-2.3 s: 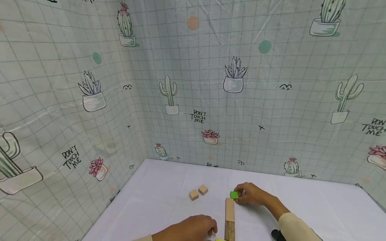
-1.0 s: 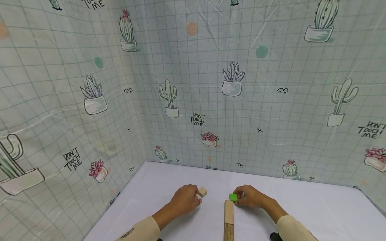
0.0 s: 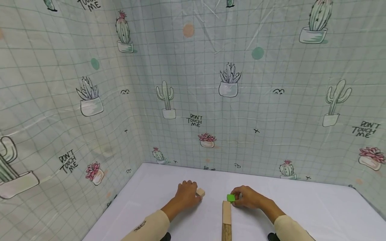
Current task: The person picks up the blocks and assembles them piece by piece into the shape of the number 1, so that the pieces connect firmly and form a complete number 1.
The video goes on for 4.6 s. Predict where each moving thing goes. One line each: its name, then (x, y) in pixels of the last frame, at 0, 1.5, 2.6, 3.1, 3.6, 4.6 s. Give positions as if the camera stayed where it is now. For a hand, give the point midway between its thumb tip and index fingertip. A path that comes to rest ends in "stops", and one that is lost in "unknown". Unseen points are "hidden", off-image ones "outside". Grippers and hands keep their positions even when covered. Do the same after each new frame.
light wooden cube: (201, 193) (201, 193) (201, 193) (202, 193) (203, 194) (209, 194)
left hand: (200, 192) (201, 193) (201, 193) (202, 193) (203, 193) (209, 194)

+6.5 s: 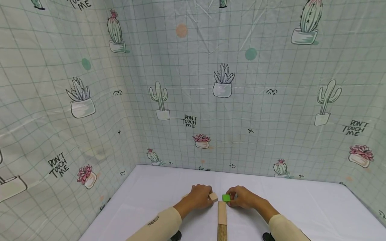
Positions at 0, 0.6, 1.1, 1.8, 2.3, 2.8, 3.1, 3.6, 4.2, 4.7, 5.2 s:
left hand: (213, 197) (215, 197) (216, 198) (217, 197) (217, 197) (217, 197) (217, 197) (218, 198) (214, 196) (207, 195) (201, 195)

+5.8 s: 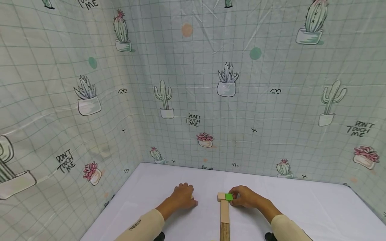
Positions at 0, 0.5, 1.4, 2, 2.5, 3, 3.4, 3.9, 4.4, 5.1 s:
light wooden cube: hidden (190, 196) (189, 197) (190, 197) (190, 197) (192, 197) (193, 197) (195, 197) (197, 197) (202, 198)

